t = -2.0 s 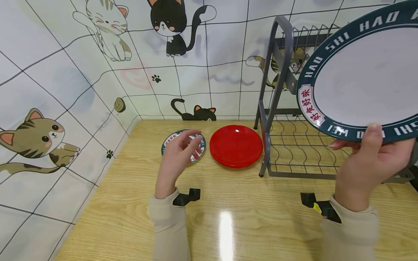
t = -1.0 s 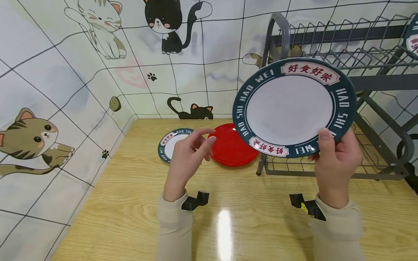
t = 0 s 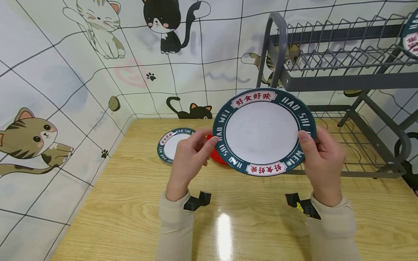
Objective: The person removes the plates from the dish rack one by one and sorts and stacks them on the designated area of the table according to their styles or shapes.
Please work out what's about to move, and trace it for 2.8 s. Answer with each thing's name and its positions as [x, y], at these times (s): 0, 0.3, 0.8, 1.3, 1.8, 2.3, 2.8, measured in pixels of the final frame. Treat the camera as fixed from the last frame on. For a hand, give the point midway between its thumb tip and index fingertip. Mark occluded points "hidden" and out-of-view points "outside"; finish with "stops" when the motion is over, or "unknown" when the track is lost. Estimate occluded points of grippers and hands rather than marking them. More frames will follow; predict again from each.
white plate with teal lettered rim: [263, 133] [261, 135] [257, 137] [254, 139] [253, 140] [252, 143] [249, 144]
left hand: [219, 137] [220, 141] [219, 146] [220, 145] [220, 146] [221, 152] [218, 154]
right hand: [304, 130] [301, 130] [297, 132] [292, 132] [292, 132] [292, 130] [290, 129]

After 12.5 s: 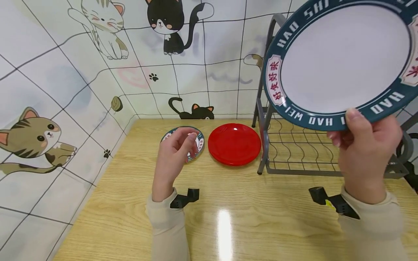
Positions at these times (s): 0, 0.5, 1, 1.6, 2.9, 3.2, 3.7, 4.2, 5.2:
white plate with teal lettered rim: [344, 59] [293, 98] [253, 117] [227, 125] [198, 124] [197, 127] [194, 132] [189, 135] [185, 143]
left hand: [199, 136] [204, 147] [213, 157] [204, 150] [178, 139] [178, 139] [175, 142] [172, 144] [168, 151]
right hand: [354, 109] [309, 135] [276, 148] [253, 151] [226, 138] [224, 141] [221, 144] [215, 147] [212, 155]

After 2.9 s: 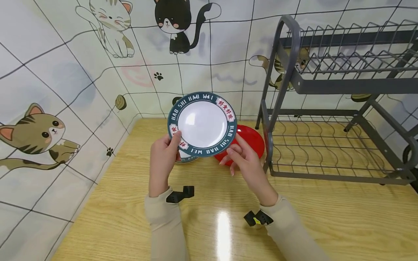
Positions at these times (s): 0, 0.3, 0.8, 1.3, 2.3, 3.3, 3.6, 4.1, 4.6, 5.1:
white plate with teal lettered rim: [202, 125] [202, 128] [198, 133] [194, 135] [188, 143] stops
left hand: [183, 139] [182, 139] [179, 142] [176, 144] [172, 151] [171, 153] [170, 155] stops
right hand: [232, 140] [229, 142] [225, 145] [219, 148] [216, 156] [210, 151] [209, 150] [207, 151] stops

